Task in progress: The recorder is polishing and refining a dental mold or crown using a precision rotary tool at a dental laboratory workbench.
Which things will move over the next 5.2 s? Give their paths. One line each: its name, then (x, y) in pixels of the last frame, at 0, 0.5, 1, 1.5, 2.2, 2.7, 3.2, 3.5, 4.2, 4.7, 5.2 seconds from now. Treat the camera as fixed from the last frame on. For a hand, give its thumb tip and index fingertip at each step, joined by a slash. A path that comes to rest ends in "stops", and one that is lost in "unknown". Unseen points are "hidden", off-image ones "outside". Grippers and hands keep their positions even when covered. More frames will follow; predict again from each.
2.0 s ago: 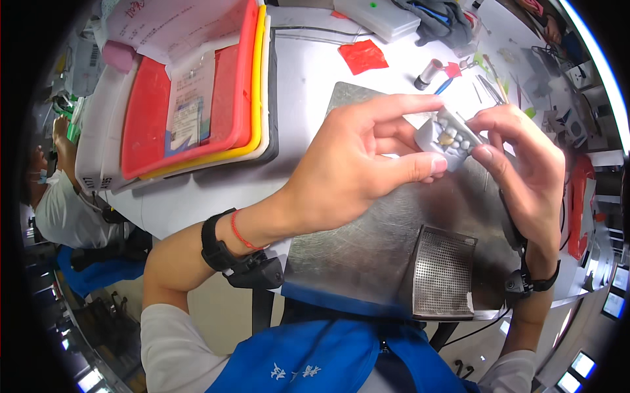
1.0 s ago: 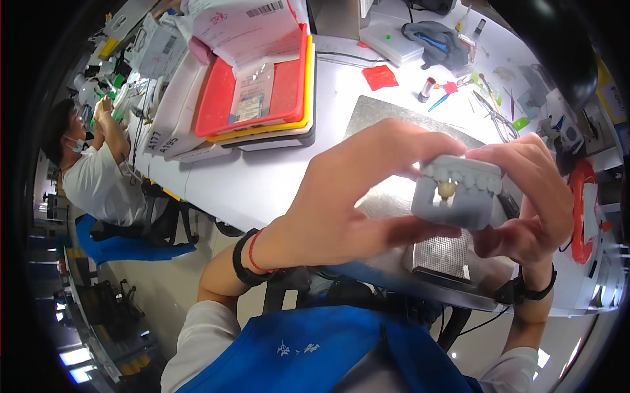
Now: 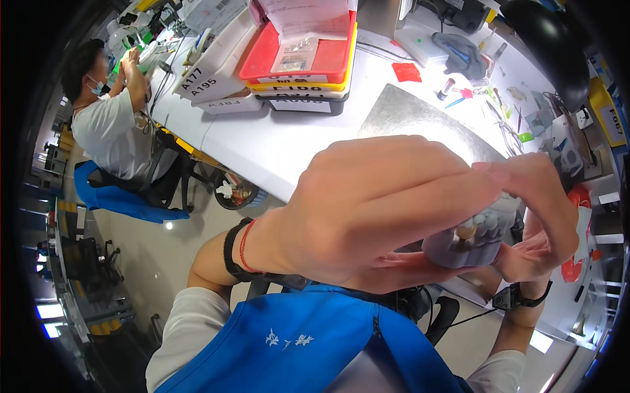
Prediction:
blue-gray lower dental model: (463, 250) (467, 241) (487, 180) (490, 175) (487, 176) (514, 195) (512, 201) (519, 204) (516, 210) stops
gray upper dental model: (492, 216) (494, 209) (500, 150) (498, 152) (500, 148) (539, 167) (536, 167) (547, 169) (548, 174) stops
ivory dental crown: (465, 231) (469, 221) (465, 157) (465, 156) (465, 153) (486, 167) (508, 183) (521, 184) (522, 190) (526, 194) (527, 195)
left hand: (446, 251)/(489, 182) (451, 245)/(495, 173) (461, 212)/(485, 117) (473, 175)/(492, 114) (468, 199)/(500, 119) (498, 183)/(543, 112) (501, 206)/(531, 135) (498, 212)/(539, 142) (493, 214)/(530, 143) (492, 220)/(527, 146) (488, 228)/(531, 159)
right hand: (477, 244)/(492, 174) (479, 239)/(499, 159) (488, 210)/(512, 127) (471, 205)/(515, 128) (491, 217)/(523, 133) (515, 195)/(528, 140) (509, 184)/(519, 130) (520, 191)/(532, 135) (519, 191)/(527, 132) (516, 192)/(526, 132) (514, 186)/(529, 140)

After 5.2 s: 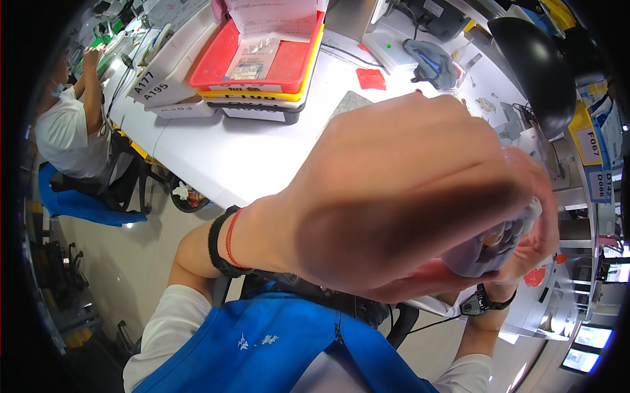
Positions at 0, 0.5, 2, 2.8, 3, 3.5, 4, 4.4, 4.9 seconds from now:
blue-gray lower dental model: (476, 258) (488, 230) hidden (422, 159) (421, 159) (411, 158) hidden hidden hidden
gray upper dental model: (522, 220) (527, 201) hidden (457, 139) (446, 127) (438, 124) (429, 119) (429, 119) (447, 139)
ivory dental crown: (491, 238) (505, 215) hidden (410, 166) (409, 167) (406, 164) hidden hidden hidden
red articulating paper sheet: (371, 79) (371, 79) (371, 79) (371, 79) (371, 79) (308, 67) (394, 135) (404, 149) (399, 151)
left hand: (445, 270)/(503, 210) (469, 245)/(527, 172) (469, 221)/(501, 201) (396, 169)/(409, 150) (395, 172)/(398, 157) (394, 171)/(399, 158) (397, 148)/(401, 133) (412, 171)/(415, 150) (397, 169)/(414, 141)
right hand: (478, 220)/(501, 175) (489, 213)/(528, 163) (479, 237)/(501, 166) (459, 149)/(461, 136) (442, 136)/(439, 119) (380, 81)/(370, 71) (418, 179)/(412, 155) (452, 169)/(450, 156) (463, 165)/(462, 146)

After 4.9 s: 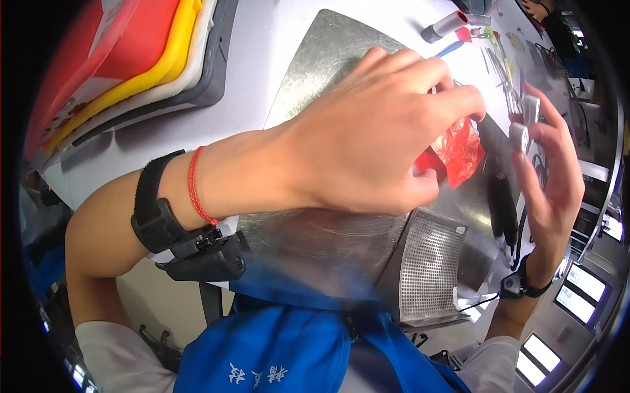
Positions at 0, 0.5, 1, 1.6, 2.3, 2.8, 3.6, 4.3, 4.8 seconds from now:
gray upper dental model: (524, 126) (462, 141) (464, 140) (472, 132) (441, 139) (485, 122) (485, 113) (469, 112) (479, 110)
red articulating paper sheet: (456, 152) (443, 158) (447, 150) (454, 147) (441, 148) (438, 152) (429, 136) (452, 150) (437, 155)
left hand: (433, 163)/(466, 114) (428, 135)/(451, 119) (436, 131)/(447, 108) (435, 132)/(453, 106) (425, 138)/(436, 120) (429, 136)/(465, 107) (419, 123)/(438, 89) (422, 121)/(431, 117) (407, 137)/(412, 136)
right hand: (520, 151)/(523, 124) (471, 164)/(467, 130) (470, 162)/(490, 115) (466, 156)/(488, 113) (477, 160)/(464, 133) (461, 171)/(454, 131) (462, 163)/(451, 121) (476, 162)/(462, 117) (463, 177)/(450, 127)

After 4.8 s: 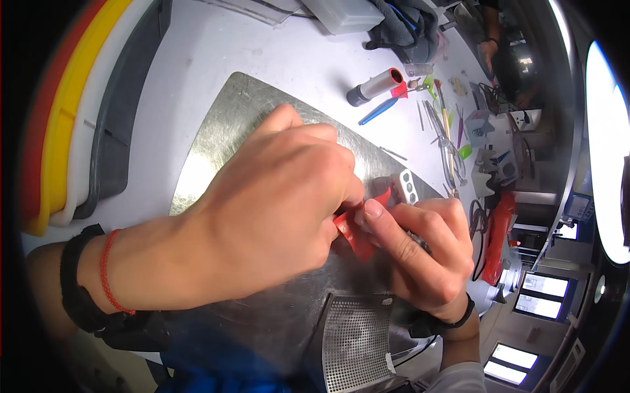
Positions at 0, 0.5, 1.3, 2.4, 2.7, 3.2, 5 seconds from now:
gray upper dental model: (404, 192) (406, 186) (396, 186) (404, 191) (408, 184) (406, 186) (364, 188)
red articulating paper sheet: (358, 230) (360, 228) (357, 229) (359, 227) (364, 224) (363, 229) (352, 176)
left hand: (324, 214)/(329, 215) (328, 207)/(336, 206) (324, 215)/(330, 214) (334, 218)/(336, 212) (339, 204)/(340, 200) (337, 209)/(337, 208) (352, 232)/(351, 206)
right hand: (388, 247)/(370, 204) (394, 240)/(373, 199) (394, 242)/(370, 203) (392, 245)/(368, 209) (390, 236)/(370, 201) (394, 239)/(375, 203) (372, 232)/(372, 213)

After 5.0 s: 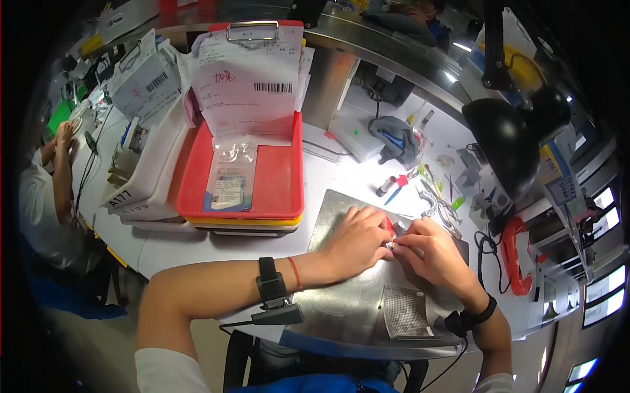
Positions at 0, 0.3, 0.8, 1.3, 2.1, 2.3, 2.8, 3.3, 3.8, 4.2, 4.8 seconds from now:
blue-gray lower dental model: hidden (396, 238) (400, 232) (405, 225) stops
gray upper dental model: (399, 236) (405, 226) (430, 197) stops
red articulating paper sheet: (388, 227) (392, 219) (365, 206) stops
black rotary handpiece: hidden hidden hidden (463, 286) (495, 267) (486, 262) (476, 270) (476, 265) stops
left hand: (392, 253)/(389, 240) (394, 246)/(392, 231) (432, 236)/(435, 231) (430, 258)/(433, 262) (425, 254)/(430, 257) (426, 255)/(431, 262) (425, 259)/(428, 265) stops
right hand: (402, 250)/(400, 240) (414, 238)/(412, 230) (437, 236)/(422, 248) (465, 289)/(469, 279) (512, 261)/(488, 258) (473, 262)/(474, 243) (462, 266)/(461, 259) stops

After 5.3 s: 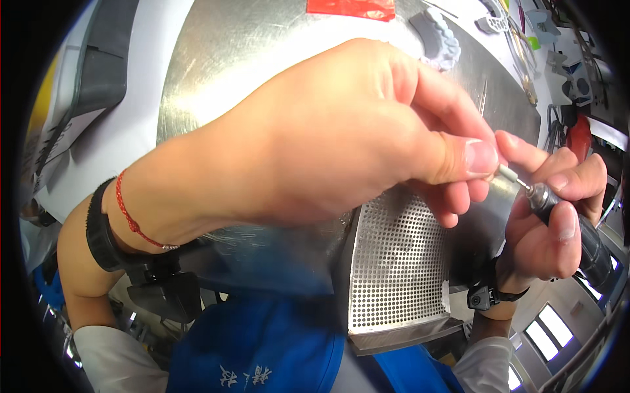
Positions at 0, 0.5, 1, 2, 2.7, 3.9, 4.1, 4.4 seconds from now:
ivory dental crown: (494, 169) (495, 169) (491, 167) (487, 173) (494, 174) (472, 180) (469, 179) (453, 175)
black rotary handpiece: (581, 236) (581, 237) (576, 239) (581, 236) (579, 248) (582, 251) (579, 251) (576, 254)
left hand: (494, 154)/(487, 169) (492, 152)/(487, 169) (483, 165)/(486, 174) (484, 173)/(483, 186) (486, 166)/(486, 182) (466, 176)/(467, 175) (459, 171)/(466, 170) (442, 164)/(451, 164)
right hand: (568, 224)/(558, 190) (565, 217)/(555, 184) (560, 228)/(553, 190) (562, 221)/(555, 181) (560, 228)/(553, 194) (548, 223)/(545, 203) (541, 230)/(542, 213) (534, 228)/(536, 215)

